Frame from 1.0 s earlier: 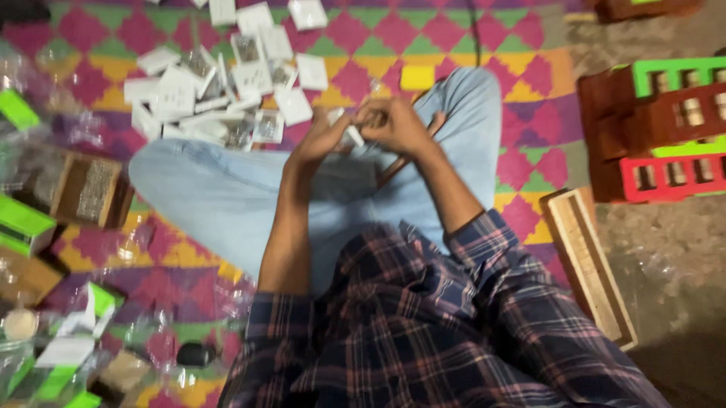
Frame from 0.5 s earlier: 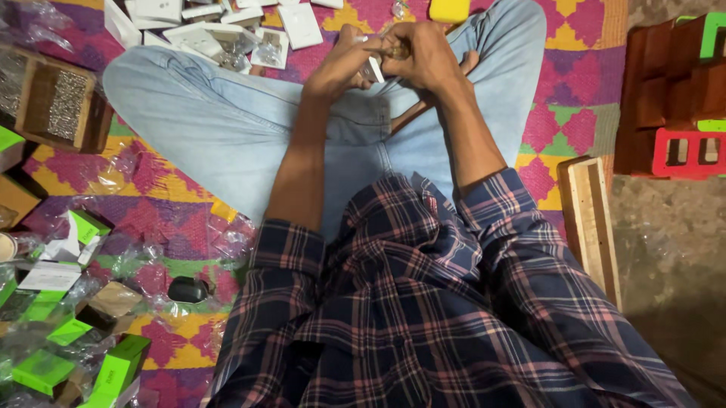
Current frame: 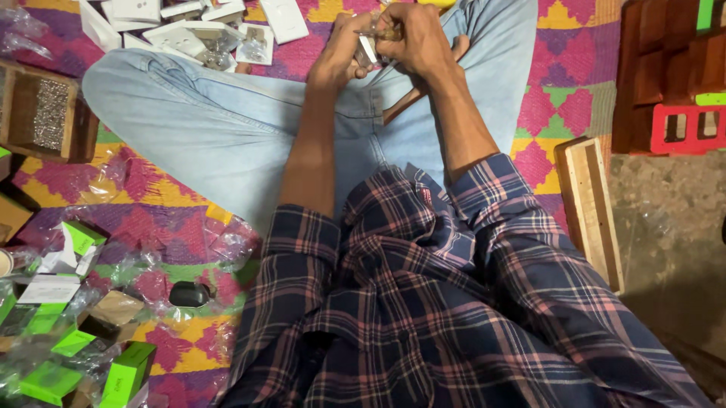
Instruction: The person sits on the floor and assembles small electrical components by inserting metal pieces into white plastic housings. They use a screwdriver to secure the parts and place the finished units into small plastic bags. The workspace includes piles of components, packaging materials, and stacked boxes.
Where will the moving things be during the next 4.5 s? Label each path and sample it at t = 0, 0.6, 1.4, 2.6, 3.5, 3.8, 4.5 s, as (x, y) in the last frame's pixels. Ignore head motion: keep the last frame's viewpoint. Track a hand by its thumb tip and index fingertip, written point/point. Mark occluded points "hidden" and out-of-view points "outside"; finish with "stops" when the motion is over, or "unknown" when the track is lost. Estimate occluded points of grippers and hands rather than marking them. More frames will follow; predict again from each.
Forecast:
white plastic electrical socket: (366, 46) (341, 22) (347, 28) (347, 25) (325, 27) (344, 18) (351, 28)
small screwdriver: (389, 32) (394, 23) outside (382, 19) (399, 50) (402, 9) (391, 16)
small clear plastic bag: (368, 51) (347, 15) (371, 29) (357, 32) (368, 34) (384, 38) (380, 31)
left hand: (368, 14)/(367, 27) (344, 10)/outside (360, 20)/outside (348, 8)/(361, 5) (314, 5)/(324, 9) (339, 9)/(344, 6) (351, 11)/(354, 7)
right hand: (382, 41)/(386, 26) (365, 27)/(376, 11) (394, 5)/outside (375, 28)/(370, 15) (395, 27)/(405, 18) (378, 11)/(387, 2) (377, 36)/(380, 11)

